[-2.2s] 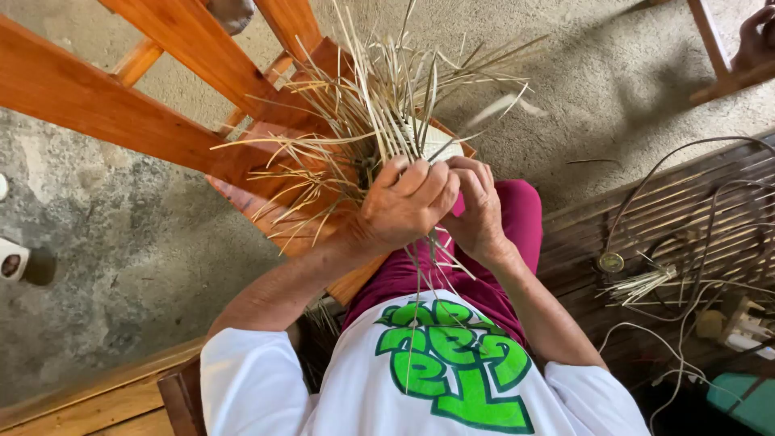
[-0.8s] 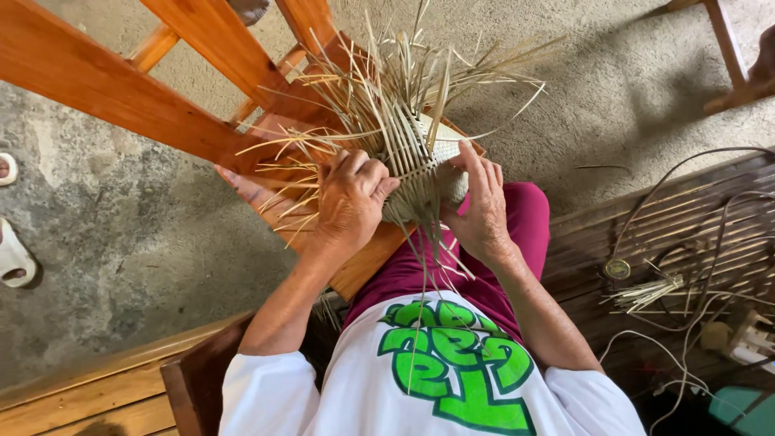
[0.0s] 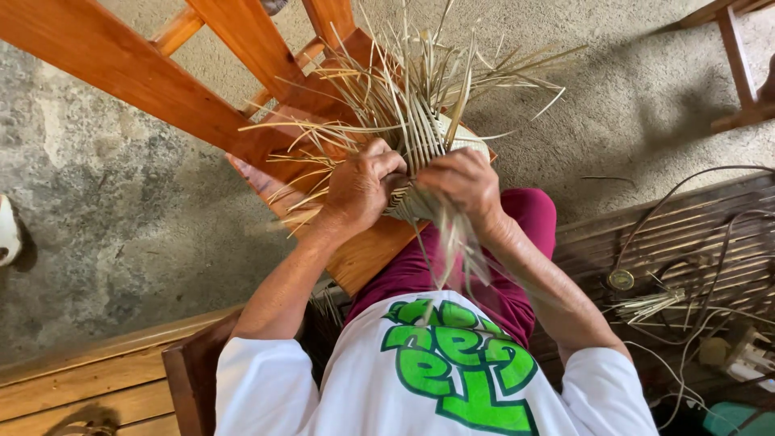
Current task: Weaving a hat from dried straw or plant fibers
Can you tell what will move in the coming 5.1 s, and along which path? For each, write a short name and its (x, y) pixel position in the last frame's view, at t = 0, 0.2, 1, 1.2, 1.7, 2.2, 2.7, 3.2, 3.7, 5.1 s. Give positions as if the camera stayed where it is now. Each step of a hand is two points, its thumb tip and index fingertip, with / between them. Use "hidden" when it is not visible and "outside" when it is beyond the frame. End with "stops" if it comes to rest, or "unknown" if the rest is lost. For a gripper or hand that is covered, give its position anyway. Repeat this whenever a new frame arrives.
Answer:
left hand: (403, 178)/(404, 177) (399, 181)/(399, 174) (409, 178)/(405, 174) (415, 176)/(404, 176) (419, 168)/(400, 173) (423, 166)/(400, 173) (441, 180)/(406, 176) (445, 178)/(408, 176) (439, 176)/(404, 177) (427, 166)/(398, 172)
right hand: (428, 184)/(422, 180) (419, 153)/(430, 152) (413, 161)/(419, 157) (425, 186)/(422, 184) (428, 189)/(426, 183) (437, 187)/(433, 187) (432, 165)/(445, 140) (433, 169)/(435, 135) (428, 161)/(431, 141) (447, 173)/(445, 173)

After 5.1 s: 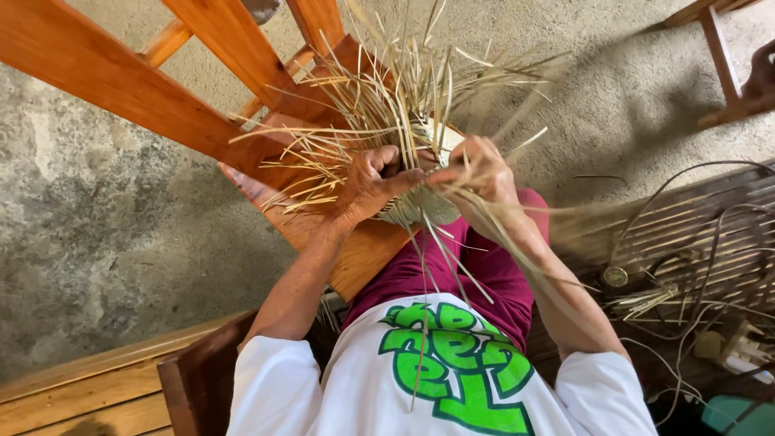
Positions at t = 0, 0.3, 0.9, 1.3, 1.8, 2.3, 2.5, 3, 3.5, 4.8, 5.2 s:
left hand: (421, 174)/(393, 180) (426, 176)/(400, 184) (428, 168)/(397, 182) (433, 177)/(397, 154) (436, 174)/(398, 147) (439, 182)/(408, 143) (439, 179)/(410, 135) (441, 150)/(410, 128) (424, 174)/(397, 159) (404, 184)/(393, 187) (398, 184)/(395, 178)
right hand: (441, 181)/(440, 181) (429, 178)/(435, 173) (441, 181)/(449, 179) (438, 159)/(439, 156) (452, 156)/(447, 160) (430, 153)/(437, 145) (447, 152)/(455, 145) (406, 209)/(406, 202) (432, 195)/(447, 164) (438, 220)/(447, 155) (420, 159)/(419, 155)

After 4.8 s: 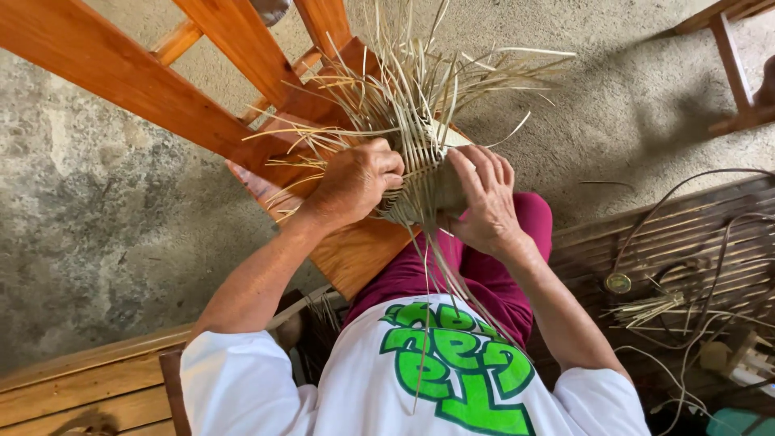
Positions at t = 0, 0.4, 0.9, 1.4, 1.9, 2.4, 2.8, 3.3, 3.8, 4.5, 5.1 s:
left hand: (406, 180)/(395, 183) (401, 180)/(398, 175) (400, 175)/(397, 174) (404, 172)/(397, 174) (419, 181)/(399, 176) (418, 178)/(399, 176) (425, 174)/(398, 179) (432, 177)/(399, 179) (428, 169)/(405, 179) (434, 171)/(399, 179) (448, 161)/(413, 177)
right hand: (441, 217)/(450, 151) (423, 155)/(422, 152) (396, 140)/(402, 135) (411, 185)/(422, 167) (406, 144)/(418, 133) (413, 167)/(413, 158) (422, 150)/(426, 142) (423, 157)/(426, 152) (422, 172)/(424, 158) (433, 153)/(440, 147) (428, 150)/(430, 138)

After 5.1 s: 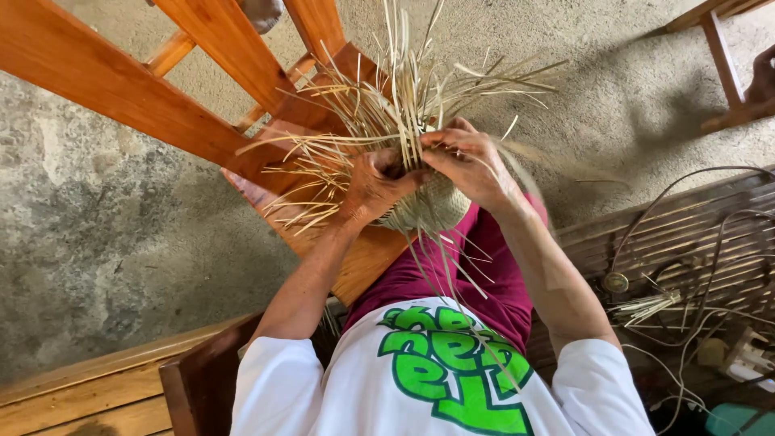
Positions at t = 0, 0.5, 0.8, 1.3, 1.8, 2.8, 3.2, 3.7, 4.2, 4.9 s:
left hand: (444, 168)/(410, 185) (424, 165)/(397, 180) (431, 178)/(410, 182) (433, 171)/(401, 152) (439, 168)/(400, 139) (441, 165)/(400, 129) (423, 176)/(390, 163) (376, 190)/(379, 169) (396, 178)/(399, 168) (353, 191)/(369, 157)
right hand: (424, 157)/(426, 145) (435, 188)/(436, 182) (425, 158)/(429, 148) (451, 180)/(437, 184) (435, 219)/(441, 222) (455, 155)/(457, 154) (460, 180)/(423, 184) (465, 171)/(472, 143) (482, 161)/(460, 161) (458, 187)/(464, 176)

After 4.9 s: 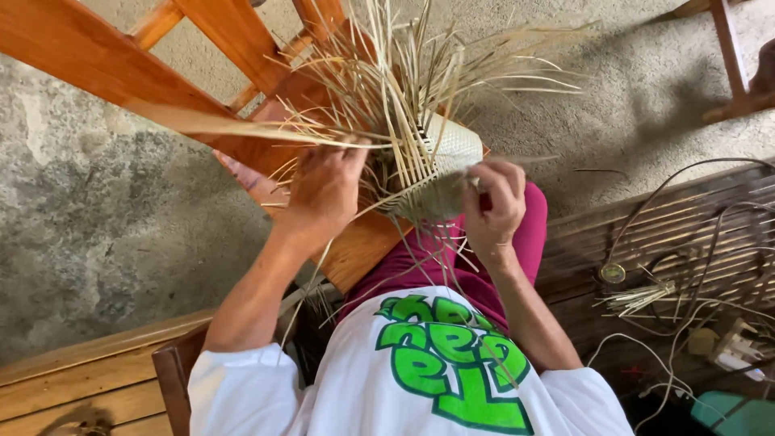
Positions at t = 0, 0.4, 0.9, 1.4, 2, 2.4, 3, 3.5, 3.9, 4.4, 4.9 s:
left hand: (353, 179)/(370, 144) (408, 198)/(394, 189) (391, 202)/(385, 195) (397, 206)/(389, 197) (390, 200)/(392, 197) (394, 199)/(393, 194) (406, 196)/(397, 189) (406, 197)/(397, 188) (410, 193)/(397, 192) stops
right hand: (462, 176)/(468, 166) (444, 169)/(439, 164) (435, 168)/(439, 161) (438, 171)/(440, 161) (420, 210)/(408, 205) (421, 178)/(420, 174) (407, 200)/(419, 186) (408, 196)/(415, 181) (409, 209)/(410, 198) (420, 206)/(413, 200) (425, 193)/(419, 181)

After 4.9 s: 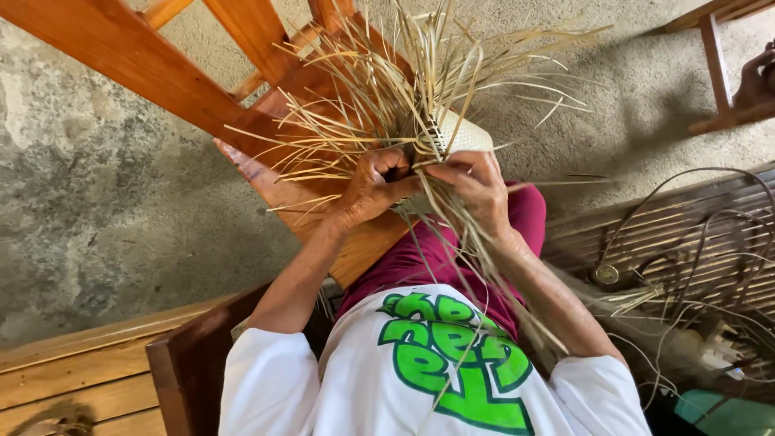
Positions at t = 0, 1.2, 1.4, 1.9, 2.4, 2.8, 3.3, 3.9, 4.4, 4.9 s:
left hand: (427, 183)/(403, 184) (432, 174)/(407, 181) (433, 172)/(407, 182) (443, 173)/(421, 180) (436, 170)/(420, 174) (447, 168)/(429, 166) (436, 146)/(437, 133) (402, 131)/(385, 126) (424, 219)/(421, 202) (455, 213)/(449, 185)
right hand: (438, 182)/(433, 169) (447, 185)/(445, 177) (447, 193)/(451, 197) (446, 157)/(441, 150) (453, 172)/(461, 167) (453, 195)/(448, 195) (446, 184)/(451, 189) (463, 153)/(462, 153) (448, 142)/(452, 142) (445, 145)/(450, 133)

